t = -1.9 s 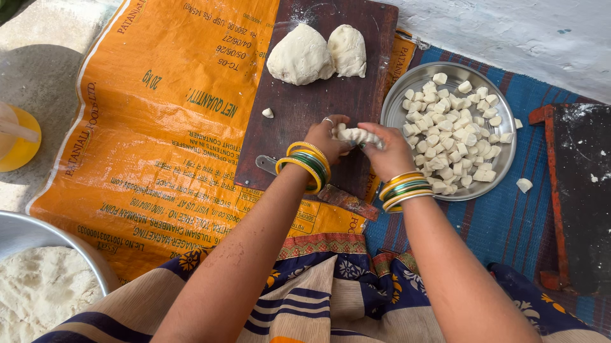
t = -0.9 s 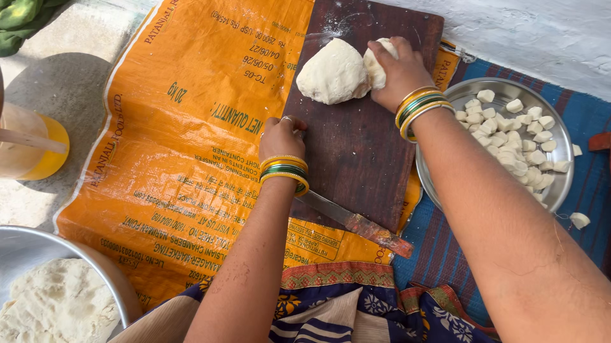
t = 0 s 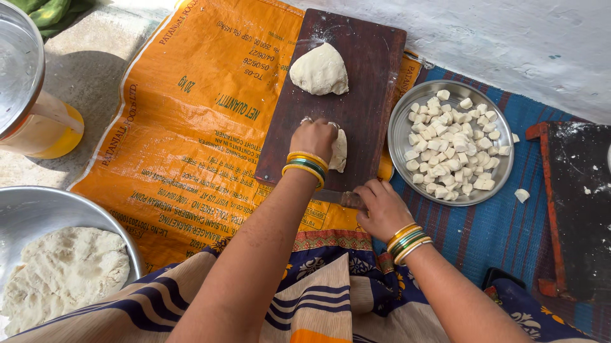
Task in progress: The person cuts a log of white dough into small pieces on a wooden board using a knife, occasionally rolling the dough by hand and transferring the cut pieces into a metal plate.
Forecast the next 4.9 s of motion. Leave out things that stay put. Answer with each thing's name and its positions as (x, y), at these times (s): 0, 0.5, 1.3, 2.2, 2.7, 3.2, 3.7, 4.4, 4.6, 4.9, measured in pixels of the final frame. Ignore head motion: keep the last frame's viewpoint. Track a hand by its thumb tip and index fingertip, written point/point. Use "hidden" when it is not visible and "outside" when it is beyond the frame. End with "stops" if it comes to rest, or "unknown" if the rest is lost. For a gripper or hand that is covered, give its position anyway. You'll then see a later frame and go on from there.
knife with reddish handle: (336, 197) (407, 151) (367, 122) (332, 120) (360, 167) (343, 174) (341, 171) (342, 171) (341, 174) (341, 180)
smaller oblong lump of dough: (336, 151) hidden hidden (310, 161) (330, 154) (331, 158) (338, 160) (338, 159) (335, 152) (335, 158)
left hand: (324, 137)/(329, 136) (363, 160)/(343, 116) (349, 156)/(348, 138) (350, 161)/(357, 126) (323, 155)/(319, 132) (325, 158)/(315, 141) (341, 136)/(335, 128) (336, 148)/(324, 135) (328, 147)/(316, 133) (331, 148)/(319, 137)
right hand: (362, 210)/(357, 189) (397, 190)/(395, 183) (352, 151)/(350, 152) (334, 142)/(329, 145) (349, 197)/(363, 196) (341, 206)/(356, 204) (336, 202)/(351, 201) (335, 201)/(353, 200) (333, 208)/(352, 205) (334, 212)/(353, 208)

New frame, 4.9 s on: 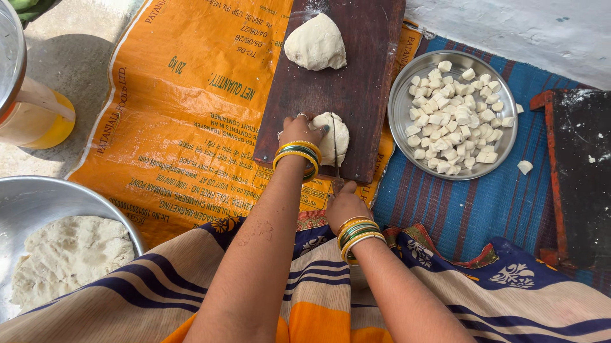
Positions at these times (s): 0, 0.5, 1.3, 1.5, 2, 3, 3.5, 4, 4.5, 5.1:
knife with reddish handle: (337, 162) (341, 153) (326, 158) (326, 159) (327, 160) (329, 165) (345, 154) (372, 143) (389, 129) (389, 116)
left hand: (326, 128)/(313, 117) (313, 126)/(310, 121) (322, 111)/(316, 110) (320, 113)/(315, 112) (322, 113)/(313, 113) (302, 114)/(301, 111) (338, 138)/(309, 111) (301, 127)/(326, 87) (345, 153)/(336, 118) (349, 108)/(338, 73)
right hand: (331, 195)/(350, 190) (335, 179)/(352, 180) (324, 189)/(339, 185) (323, 189)/(339, 185) (323, 188)/(340, 185) (329, 192)/(344, 187) (340, 179)/(355, 178) (357, 167)/(362, 169) (371, 149)/(373, 153) (370, 135)/(369, 139)

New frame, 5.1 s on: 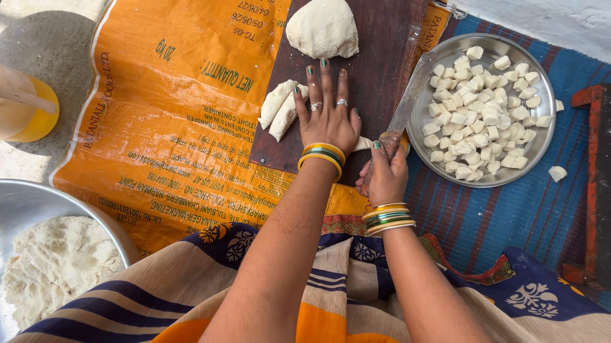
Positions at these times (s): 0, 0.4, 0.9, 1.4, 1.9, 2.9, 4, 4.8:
knife with reddish handle: (398, 122) (398, 134) (359, 185) (352, 183) (352, 176) (342, 180) (335, 187) (335, 185)
tapered strip of dough: (351, 143) (328, 147) (323, 135) (324, 135) (326, 135) (318, 133) (314, 132) (311, 129)
left hand: (352, 112)/(340, 71) (349, 146)/(351, 114) (333, 151)/(335, 136) (332, 151)/(331, 148) (323, 150)/(327, 131) (324, 150)/(321, 143) (317, 151)/(314, 148) (316, 144)/(315, 129)
right hand: (376, 144)/(375, 147) (375, 156)/(376, 156) (355, 214)/(370, 205) (347, 215)/(366, 206) (349, 205)/(364, 200) (339, 210)/(356, 204) (332, 215)/(350, 207) (330, 215)/(347, 211)

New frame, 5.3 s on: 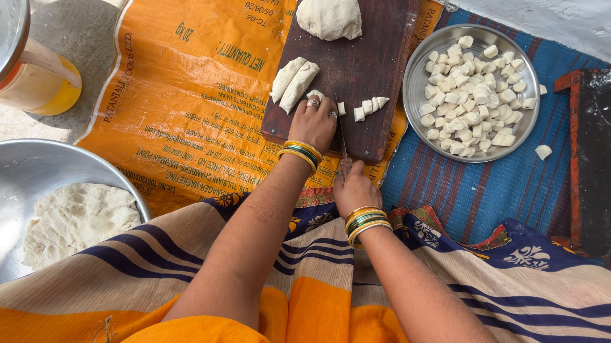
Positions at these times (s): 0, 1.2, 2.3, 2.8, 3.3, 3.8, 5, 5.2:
knife with reddish handle: (344, 150) (338, 156) (343, 157) (408, 116) (400, 106) hidden (397, 97) (377, 68)
handful of cut dough pieces: hidden hidden (361, 112) (369, 110) (371, 103) (496, 17) hidden hidden
small wad of dough scraps: hidden hidden (320, 93) (320, 93) (320, 93) (320, 93) (354, 72) (360, 68)
left hand: (328, 120)/(327, 105) (320, 125)/(320, 101) (323, 114)/(327, 105) (361, 123)/(362, 87) (375, 108)/(363, 95) (504, 43)/(470, 6) (364, 71)/(358, 78) (360, 44)/(363, 58)
right hand: (340, 175)/(356, 172) (334, 180)/(349, 177) (339, 179)/(354, 177) (386, 130)/(384, 134) (382, 125)/(378, 127) (384, 126)/(382, 124) (373, 120)/(375, 126) (375, 109)/(391, 96)

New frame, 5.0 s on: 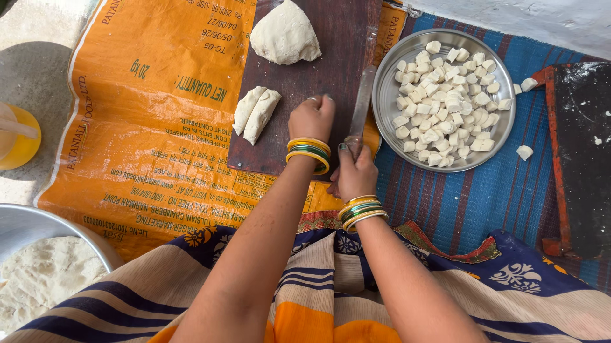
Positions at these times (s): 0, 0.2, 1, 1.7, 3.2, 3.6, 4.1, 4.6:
knife with reddish handle: (357, 129) (332, 101) (332, 101) (332, 101) (332, 101) (332, 101) (332, 101) (330, 110)
small cut dough piece: (529, 84) (529, 84) (542, 77) hidden hidden hidden hidden hidden
small wad of dough scraps: (315, 100) (321, 96) (364, 63) hidden hidden hidden hidden hidden
left hand: (328, 96)/(324, 101) (316, 73)/(322, 85) (352, 48)/(368, 46) (334, 28)/(342, 68) (285, 37)/(307, 87) (295, 73)/(379, 91) (297, 117)/(325, 122) (254, 105)/(270, 142)
right hand: (341, 147)/(345, 151) (341, 135)/(357, 120) (535, 108)/(531, 79) (524, 115)/(528, 104) (516, 25)/(506, 24) (350, 60)/(348, 83) (297, 123)/(321, 110) (323, 149)/(345, 133)

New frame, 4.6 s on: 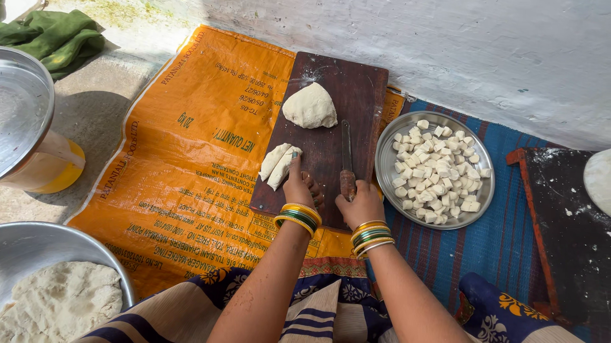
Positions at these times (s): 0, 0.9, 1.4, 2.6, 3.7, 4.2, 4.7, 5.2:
knife with reddish handle: (347, 167) (339, 201) (336, 204) (334, 205) (354, 178) stops
thick strip of dough: (284, 168) (284, 168) (284, 168) (284, 168) (284, 168) (284, 168) (298, 159) (297, 185)
small wad of dough scraps: hidden (327, 167) (329, 170) (329, 170) (337, 148) hidden hidden hidden
left hand: (293, 155)/(302, 185) (321, 175)/(322, 162) (319, 180)/(318, 177) (316, 180)/(315, 179) (330, 130)/(340, 149) (364, 139)/(352, 113) (303, 174)/(298, 150) (331, 187)/(321, 167)
right hand: (340, 197)/(358, 186) (337, 228)/(351, 218) (334, 229)/(347, 227) (332, 231)/(345, 228) (344, 197)/(343, 205) stops

